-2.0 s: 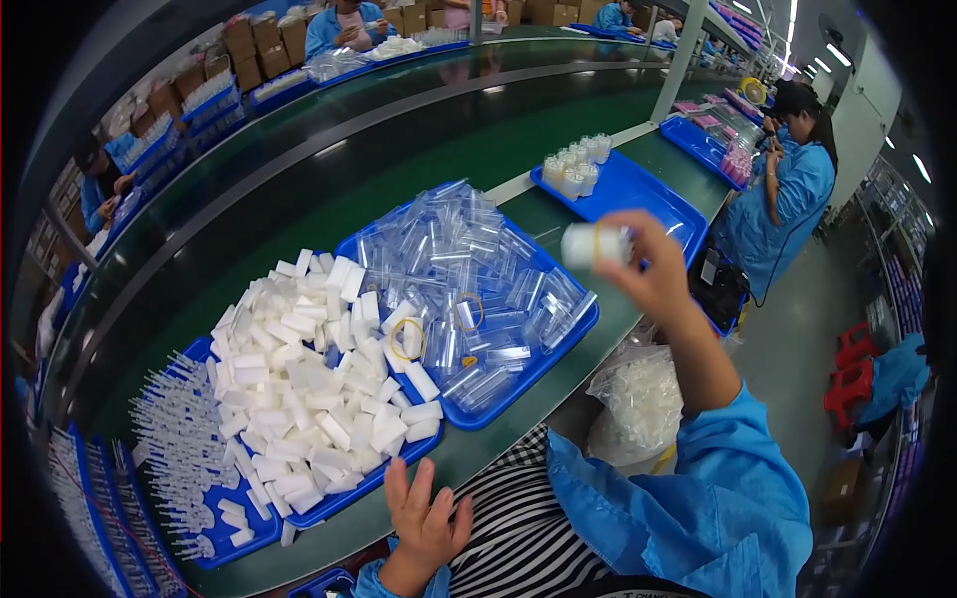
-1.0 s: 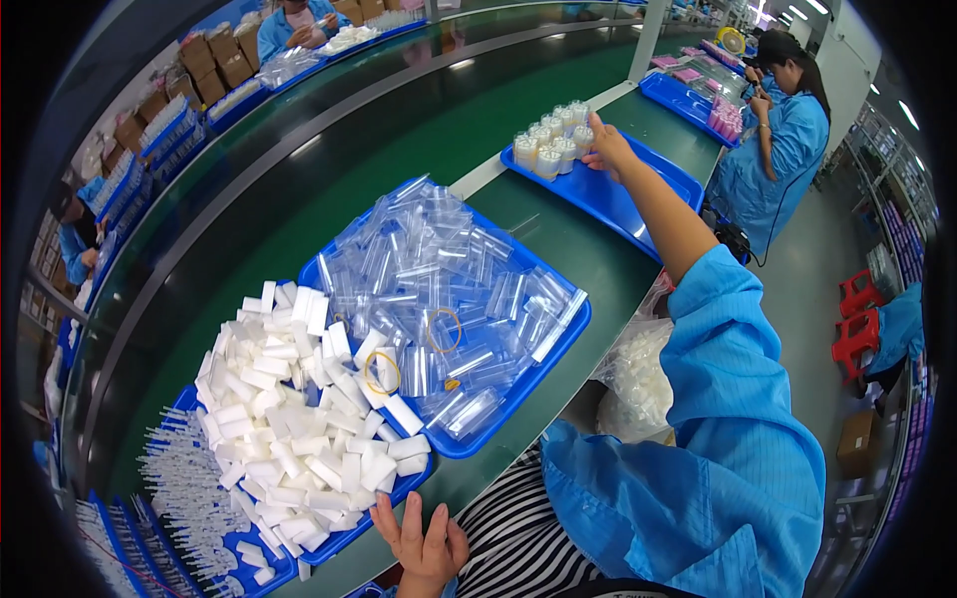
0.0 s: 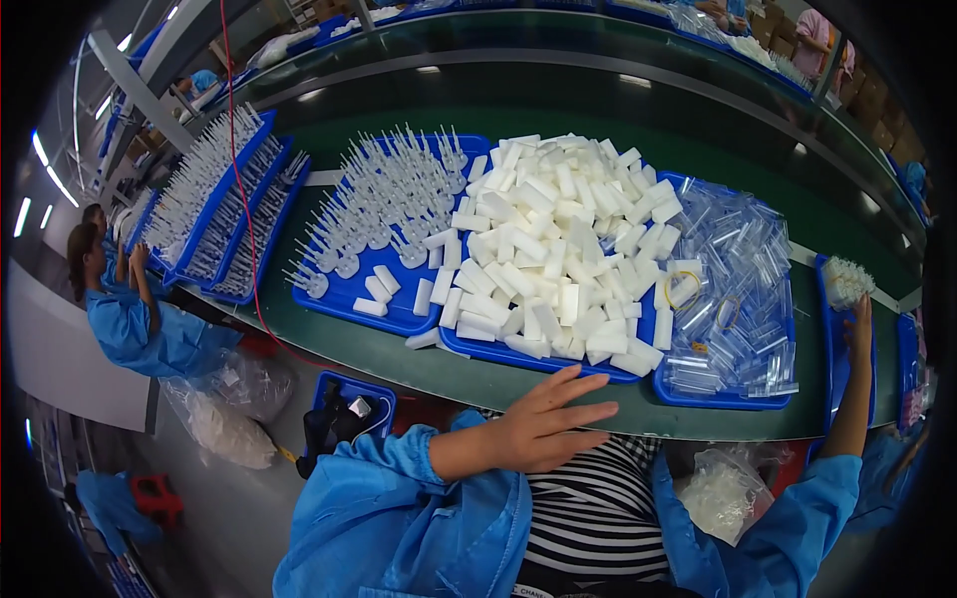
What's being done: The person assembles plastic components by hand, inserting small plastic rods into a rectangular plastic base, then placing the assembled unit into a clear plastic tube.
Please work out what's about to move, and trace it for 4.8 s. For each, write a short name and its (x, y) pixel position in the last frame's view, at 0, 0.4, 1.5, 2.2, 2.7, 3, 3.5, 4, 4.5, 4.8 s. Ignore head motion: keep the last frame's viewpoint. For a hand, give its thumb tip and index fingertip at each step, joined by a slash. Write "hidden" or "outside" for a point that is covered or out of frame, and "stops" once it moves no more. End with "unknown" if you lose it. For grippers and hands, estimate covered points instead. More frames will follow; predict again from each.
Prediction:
round plastic base with thin rods: hidden hidden (296, 270) (406, 287) (557, 376) (558, 371) (602, 427) (613, 443) stops
white foam piece: hidden hidden hidden hidden (647, 241) (644, 221) (685, 355) (686, 376) (673, 380) (672, 385)
left hand: (577, 438)/(602, 432) (325, 288)/(323, 269) (287, 273)/(288, 258) (390, 298)/(381, 273) (552, 387)/(553, 359) (554, 383)/(556, 357) (590, 437)/(603, 428) (600, 455)/(614, 444) (603, 446)/(617, 437) (601, 454)/(618, 444)
right hand: (864, 297)/(863, 294) (842, 321)/(858, 283) (787, 320)/(790, 303) (717, 302)/(716, 287) (641, 250)/(651, 232) (639, 237)/(638, 222) (690, 373)/(705, 362) (687, 385)/(704, 383) (690, 381)/(679, 364) (681, 388)/(687, 354)

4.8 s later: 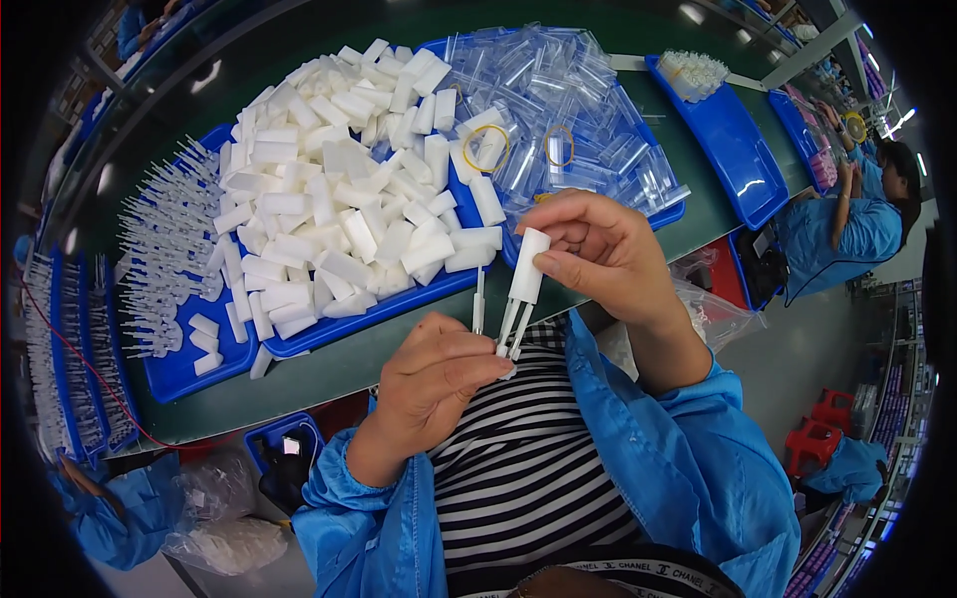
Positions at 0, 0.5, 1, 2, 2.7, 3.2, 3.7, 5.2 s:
round plastic base with thin rods: (499, 363) (500, 367) (487, 364) (486, 363) (477, 372) (425, 366) (405, 343) (463, 361)
white foam piece: (529, 266) (518, 320) (512, 333) (516, 342) (505, 358) (429, 318) (409, 297) (484, 323)
white foam piece: hidden hidden hidden hidden hidden hidden (401, 145) (464, 257)
left hand: (498, 381)/(508, 364) (499, 379)/(512, 364) (489, 374)/(474, 344) (481, 369)/(478, 341) (477, 379)/(471, 351) (434, 381)/(414, 357) (407, 346)/(396, 331) (464, 363)/(470, 354)
right hand: (543, 262)/(527, 221) (538, 298)/(537, 281) (528, 310)/(517, 295) (527, 364)/(500, 337) (509, 384)/(487, 355) (383, 186)/(397, 154) (404, 152)/(389, 141) (491, 262)/(459, 252)

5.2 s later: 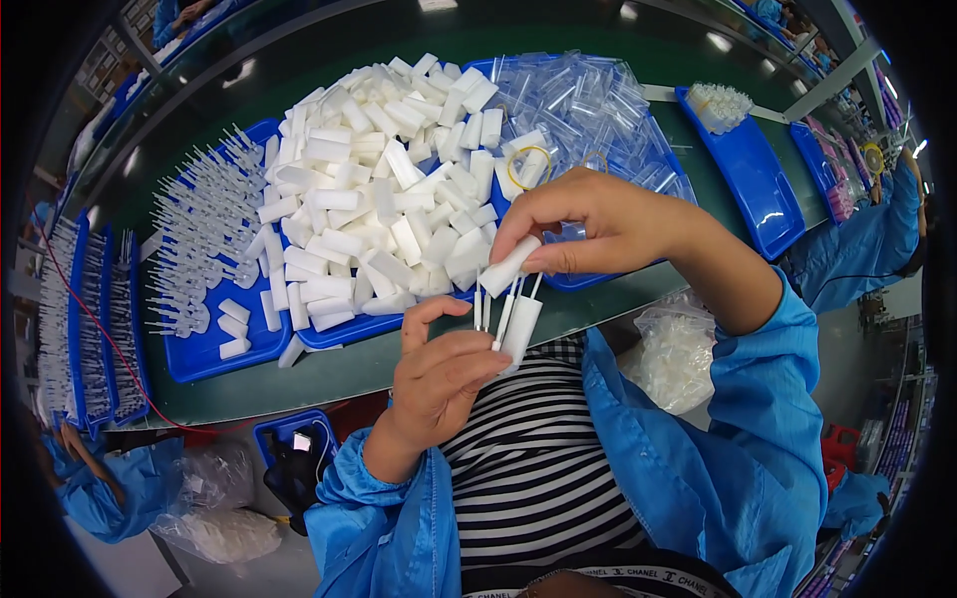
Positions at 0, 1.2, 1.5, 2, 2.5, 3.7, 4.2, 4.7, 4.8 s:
round plastic base with thin rods: (498, 363) (508, 370) (513, 370) (508, 371) (496, 372) (491, 382) (470, 377) (453, 361) (454, 356)
white foam piece: (520, 329) (530, 342) (538, 348) (533, 355) (531, 352) (530, 391) (508, 354) (476, 327) hidden
white foam piece: (510, 265) (535, 291) (541, 302) (532, 320) (528, 324) (519, 371) (488, 337) (462, 320) (462, 317)
left hand: (498, 366)/(505, 357) (513, 379)/(515, 364) (515, 384)/(520, 370) (507, 378)/(510, 361) (494, 380)/(493, 355) (489, 396)/(485, 356) (476, 399)/(456, 363) (460, 372)/(442, 352) (460, 366)/(446, 352)
right hand: (534, 271)/(506, 260) (552, 293)/(517, 273) (555, 304)/(535, 287) (550, 326)/(524, 297) (552, 344)/(534, 307) (521, 387)/(506, 360) (484, 257)/(465, 217) (407, 168)/(397, 138) (409, 165)/(393, 135)

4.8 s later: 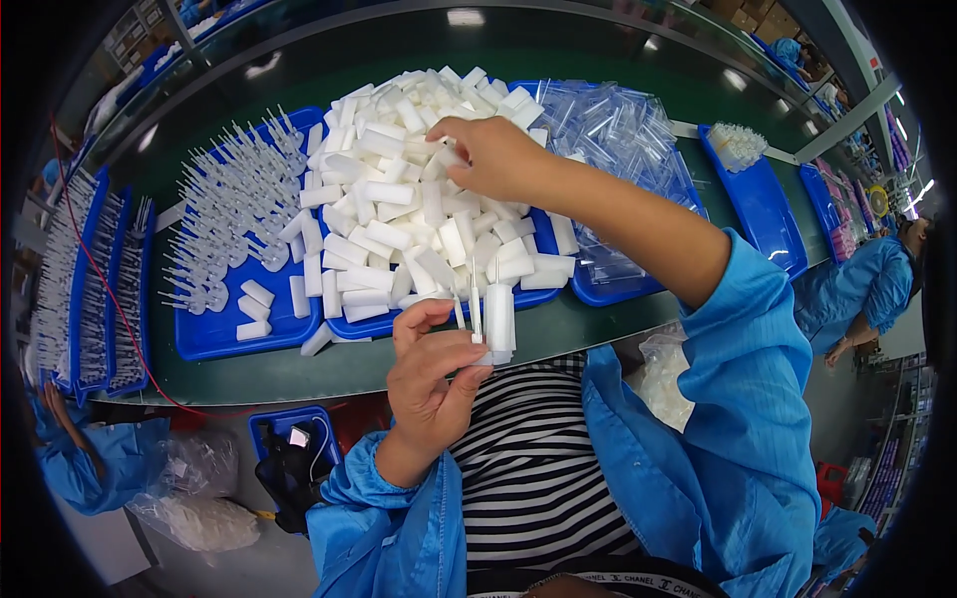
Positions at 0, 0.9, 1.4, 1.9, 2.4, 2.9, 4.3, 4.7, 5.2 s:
round plastic base with thin rods: (489, 356) (529, 363) (530, 370) (528, 383) (530, 387) (508, 377) (525, 365) (522, 364) (534, 379)
white foam piece: (499, 318) (547, 330) (549, 342) (564, 368) (564, 379) (539, 341) hidden hidden hidden
white foam piece: (449, 154) (541, 251) (555, 280) (556, 344) (551, 362) (515, 336) (546, 330) (543, 332) (562, 355)
white foam piece: hidden hidden hidden hidden hidden hidden (534, 258) (544, 271) (561, 314)
left hand: (492, 367)/(483, 351) (534, 371)/(537, 360) (535, 377)/(534, 365) (538, 396)/(518, 362) (535, 400)/(516, 365) (514, 393)/(494, 365) (523, 372)/(519, 353) (520, 368)/(519, 353) (533, 383)/(537, 371)
right hand: (450, 172)/(435, 142) (533, 236)/(495, 217) (567, 293)/(545, 258) (576, 358)/(561, 327) (568, 375)/(552, 345) (532, 328)/(512, 286) (540, 250)/(530, 236) (569, 269)/(543, 251) (584, 311)/(563, 285)

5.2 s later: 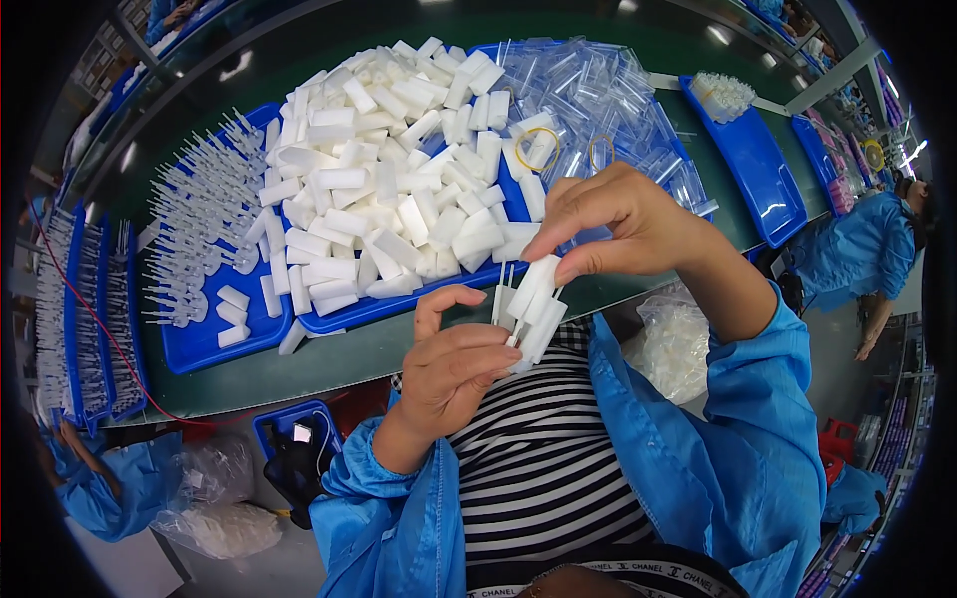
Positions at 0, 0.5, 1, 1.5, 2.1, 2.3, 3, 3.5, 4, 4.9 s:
round plastic base with thin rods: (513, 360) (504, 365) (509, 370) (502, 358) (504, 355) (503, 355) (500, 351) (483, 348) (469, 341) (493, 344)
white foam piece: (541, 332) (545, 340) (552, 351) hidden hidden hidden hidden hidden hidden hidden
white foam piece: (535, 289) (522, 327) (526, 342) (523, 329) (528, 326) (529, 327) (523, 327) (501, 308) (483, 299) (513, 303)
white foam piece: hidden hidden hidden hidden hidden hidden hidden (434, 90) (432, 100) (505, 211)
left hand: (512, 364)/(515, 352) (514, 378)/(485, 340) (517, 380)/(492, 347) (508, 366)/(488, 341) (506, 361)/(488, 338) (505, 360)/(486, 336) (500, 358)/(482, 337) (491, 355)/(467, 337) (480, 344)/(459, 333) (500, 350)/(485, 331)
right hand: (561, 283)/(535, 256) (550, 322)/(534, 298) (554, 342)/(538, 318) (555, 331)/(542, 321) (539, 355)/(512, 337) (540, 351)/(507, 331) (540, 351)/(508, 331) (421, 108)/(425, 88) (440, 117)/(431, 97) (517, 220)/(522, 201)

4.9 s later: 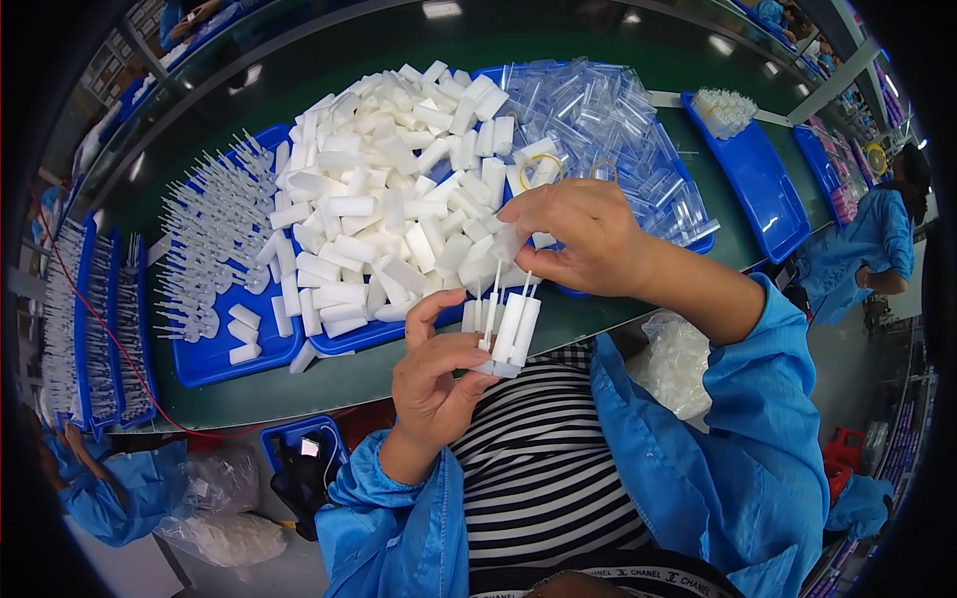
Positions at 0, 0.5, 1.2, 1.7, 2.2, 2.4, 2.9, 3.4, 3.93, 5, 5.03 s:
round plastic base with thin rods: (496, 368) (503, 390) (519, 382) (531, 398) (527, 399) (524, 406) (526, 401) (502, 383) (502, 372) (521, 371) (521, 372)
white foam piece: (516, 329) (524, 354) (543, 352) (564, 374) (566, 384) (564, 390) (555, 394) (538, 349) hidden hidden hidden
white foam piece: (508, 239) (522, 257) (545, 293) (555, 351) (547, 370) (541, 380) (536, 377) (519, 343) (512, 333) (540, 335) (540, 336)
white foam piece: hidden hidden hidden hidden hidden hidden hidden hidden (405, 132) (511, 277) (513, 278)
left hand: (503, 374)/(489, 356) (504, 397)/(489, 375) (520, 388)/(514, 369) (535, 412)/(535, 392) (533, 410)/(517, 378) (529, 422)/(513, 384) (529, 414)/(514, 381) (513, 398)/(487, 374) (509, 381)/(486, 372) (520, 376)/(517, 374) (520, 377)/(519, 376)
right hand: (520, 247)/(524, 229) (537, 252)/(523, 235) (573, 287)/(558, 281) (582, 343)/(579, 340) (577, 369)/(571, 361) (570, 379)/(565, 372) (561, 387)/(569, 369) (452, 178)/(452, 160) (401, 146)/(396, 121) (509, 281)/(499, 251) (512, 284)/(502, 254)

